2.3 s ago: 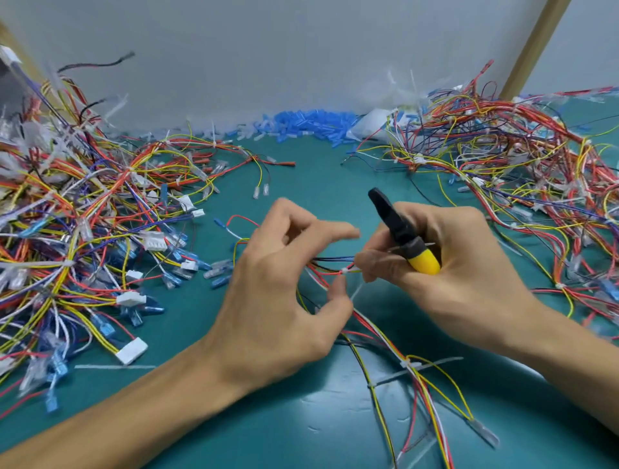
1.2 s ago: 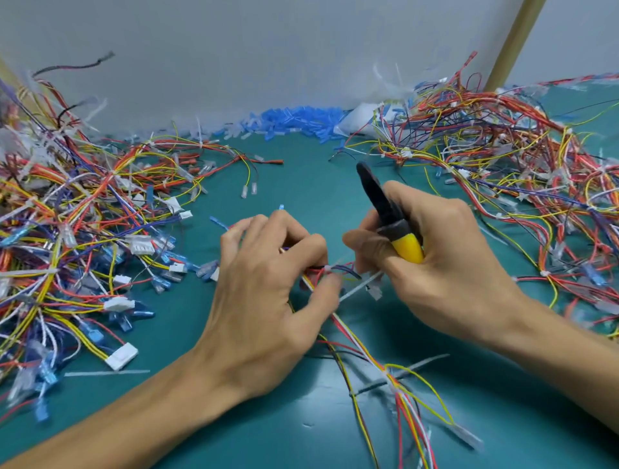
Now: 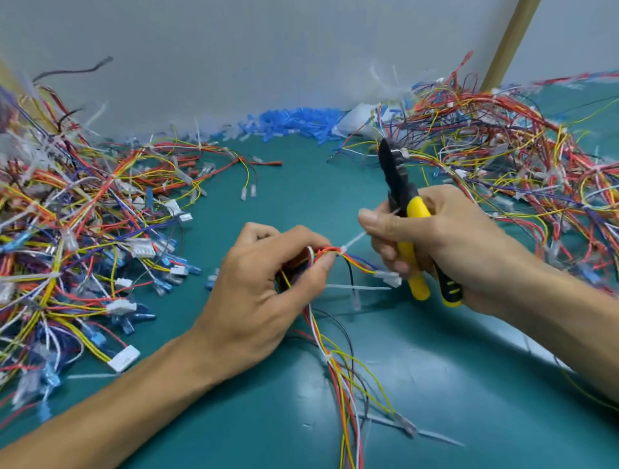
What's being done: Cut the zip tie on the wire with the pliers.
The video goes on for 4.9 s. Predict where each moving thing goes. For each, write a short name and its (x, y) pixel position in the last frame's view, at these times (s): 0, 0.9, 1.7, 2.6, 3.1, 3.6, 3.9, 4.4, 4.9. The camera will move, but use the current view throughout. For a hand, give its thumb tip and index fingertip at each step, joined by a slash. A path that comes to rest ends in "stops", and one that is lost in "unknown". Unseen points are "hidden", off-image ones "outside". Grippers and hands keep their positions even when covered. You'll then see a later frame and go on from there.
yellow and black cutting pliers: (414, 218) (406, 203) (389, 225) (389, 225) (388, 227) (395, 224) (394, 221) (392, 229) (383, 237)
multicolored wire harness with zip ties: (310, 314) (277, 291) (291, 301) (290, 299) (292, 301) (295, 312) (291, 314) (286, 317) (292, 317)
left hand: (331, 256)/(334, 260) (272, 210)/(279, 234) (296, 226)/(300, 237) (295, 228)/(300, 239) (295, 228)/(302, 239) (308, 239)/(301, 264) (305, 236)/(299, 268) (300, 233)/(299, 264) (304, 238)/(307, 266)
right hand: (357, 218)/(384, 236) (371, 212)/(380, 207) (381, 233)/(382, 230) (383, 235)/(384, 232) (389, 237)/(392, 237) (405, 225)/(401, 224) (420, 205)/(409, 200) (390, 234)/(401, 233) (387, 243)/(390, 241)

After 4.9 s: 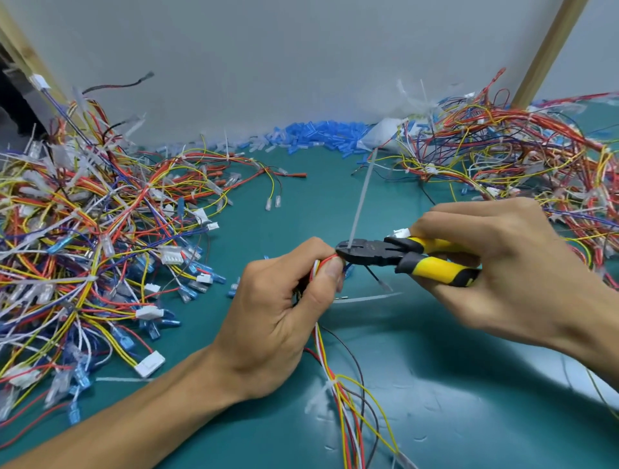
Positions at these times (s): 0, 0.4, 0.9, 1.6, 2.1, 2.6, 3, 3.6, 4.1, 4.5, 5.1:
yellow and black cutting pliers: (412, 256) (411, 258) (412, 269) (438, 222) (417, 239) (420, 246) (412, 260) (445, 212) (418, 240) (415, 250) (412, 253)
multicolored wire harness with zip ties: (318, 335) (320, 332) (320, 337) (313, 323) (316, 327) (315, 328) (311, 330) (304, 315) (308, 319) (313, 327) (310, 323)
left hand: (333, 254)/(335, 283) (337, 262)/(348, 286) (336, 260)/(345, 284) (326, 243)/(342, 270) (330, 247)/(338, 273) (331, 248)/(337, 271) (327, 253)/(335, 271) (314, 237)/(330, 260) (320, 238)/(331, 264) (327, 249)/(332, 273) (322, 247)/(334, 263)
right hand: (417, 262)/(420, 261) (418, 266)/(420, 261) (420, 272)/(441, 282) (417, 232)/(436, 239) (414, 253)/(418, 233) (426, 254)/(425, 248) (420, 263)/(423, 270) (416, 221)/(452, 247) (407, 244)/(421, 242) (406, 255)/(414, 252) (408, 256)/(424, 260)

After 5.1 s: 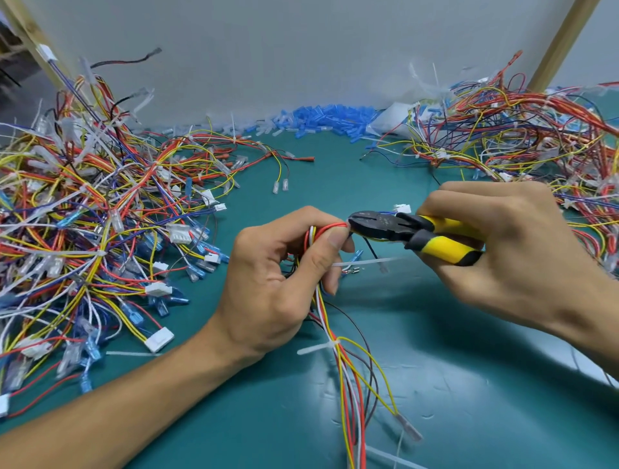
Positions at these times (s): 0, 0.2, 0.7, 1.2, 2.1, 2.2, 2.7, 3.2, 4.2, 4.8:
yellow and black cutting pliers: (424, 234) (421, 234) (426, 231) (424, 234) (419, 237) (418, 239) (411, 245) (456, 198) (484, 175) (477, 195)
multicolored wire harness with zip ties: (320, 301) (319, 300) (318, 300) (319, 300) (317, 299) (316, 300) (315, 296) (315, 285) (399, 268) (431, 282)
left hand: (335, 225)/(346, 242) (333, 222)/(344, 242) (332, 223)/(343, 244) (335, 223)/(345, 242) (333, 221)/(344, 239) (330, 222)/(344, 239) (328, 218)/(342, 237) (323, 207)/(342, 221) (365, 246)/(370, 239) (368, 244)/(350, 288)
right hand: (420, 237)/(436, 241) (414, 239)/(432, 244) (411, 236)/(428, 239) (412, 242)/(430, 242) (413, 246)/(427, 249) (413, 243)/(430, 252) (395, 252)/(424, 273) (425, 211)/(447, 228) (432, 196)/(426, 212) (421, 212)/(423, 219)

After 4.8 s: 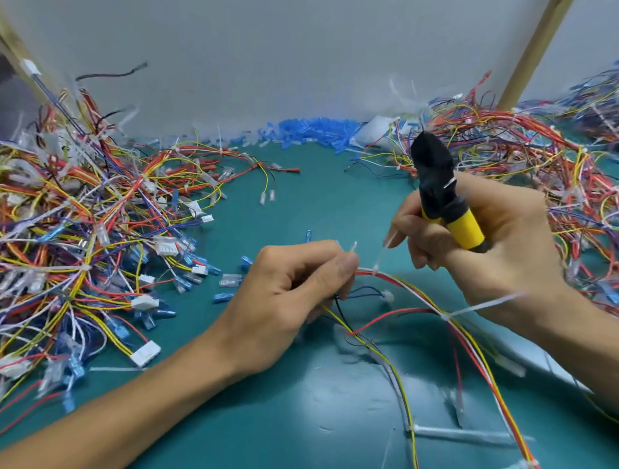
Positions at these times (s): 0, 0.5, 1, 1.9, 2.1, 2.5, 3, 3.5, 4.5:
yellow and black cutting pliers: (451, 208) (420, 218) (401, 254) (407, 253) (410, 252) (408, 254) (407, 254) (407, 257) (405, 252)
multicolored wire harness with zip ties: (411, 290) (376, 267) (372, 271) (374, 275) stops
left hand: (351, 255)/(335, 297) (312, 229)/(313, 258) (307, 234)/(310, 254) (306, 236)/(311, 254) (307, 236)/(310, 255) (308, 235)/(312, 257) (309, 238)/(314, 258) (312, 241)/(315, 260) (318, 238)/(316, 262)
right hand: (401, 223)/(403, 230) (397, 235)/(414, 224) (387, 274)/(401, 270) (393, 265)/(400, 262) (398, 264)/(402, 261) (398, 265)/(401, 264) (395, 268)/(401, 266) (399, 274)/(400, 271) (396, 269)/(409, 268)

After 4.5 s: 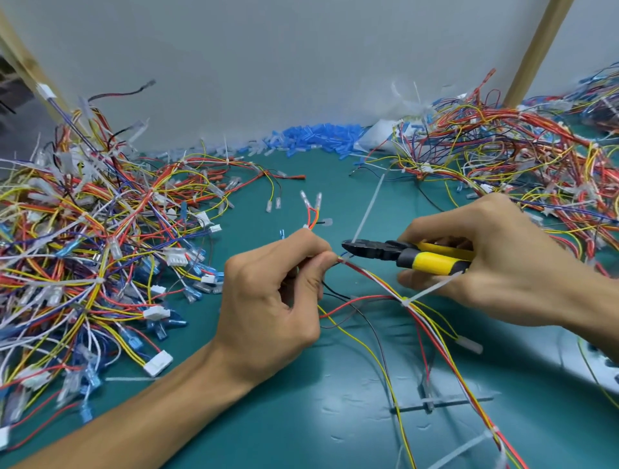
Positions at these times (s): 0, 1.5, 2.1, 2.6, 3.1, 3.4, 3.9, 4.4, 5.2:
yellow and black cutting pliers: (411, 256) (400, 265) (402, 262) (404, 267) (412, 273) (407, 268) (412, 271) (403, 263) (407, 266)
multicolored wire harness with zip ties: (381, 282) (388, 290) (390, 288) (392, 294) (397, 301) stops
left hand: (322, 246)/(322, 269) (325, 251)/(333, 264) (323, 250)/(333, 261) (326, 253)/(335, 262) (328, 261)/(337, 267) (329, 256)/(339, 259) (327, 258)/(337, 267) (320, 251)/(331, 260) (324, 254)/(334, 262)
right hand: (402, 274)/(416, 273) (395, 284)/(405, 278) (390, 279)/(400, 274) (388, 283)/(417, 281) (401, 291)/(431, 291) (389, 281)/(420, 277) (395, 275)/(412, 279) (401, 278)/(393, 261) (399, 280)/(393, 276)

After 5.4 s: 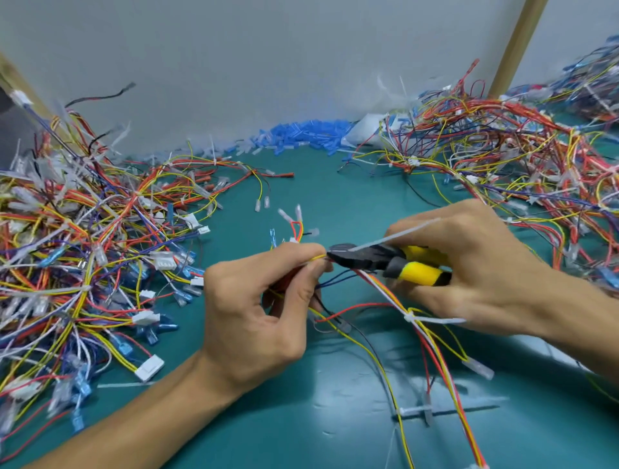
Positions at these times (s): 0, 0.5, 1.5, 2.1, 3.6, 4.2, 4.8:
yellow and black cutting pliers: (399, 263) (398, 260) (406, 254) (406, 252) (403, 254) (405, 256) (412, 220)
multicolored wire harness with zip ties: (388, 295) (385, 297) (371, 281) (370, 278) (372, 279) (374, 280) (353, 265)
left hand: (311, 253)/(321, 261) (312, 253)/(321, 262) (298, 244)/(310, 249) (301, 245)/(311, 250) (305, 244)/(314, 253) (305, 246)/(315, 256) (283, 229)/(298, 238)
right hand: (396, 276)/(399, 274) (412, 279)/(404, 273) (418, 269)/(421, 266) (410, 260)/(420, 264) (407, 260)/(399, 263) (412, 267)/(425, 271) (406, 243)/(410, 232)

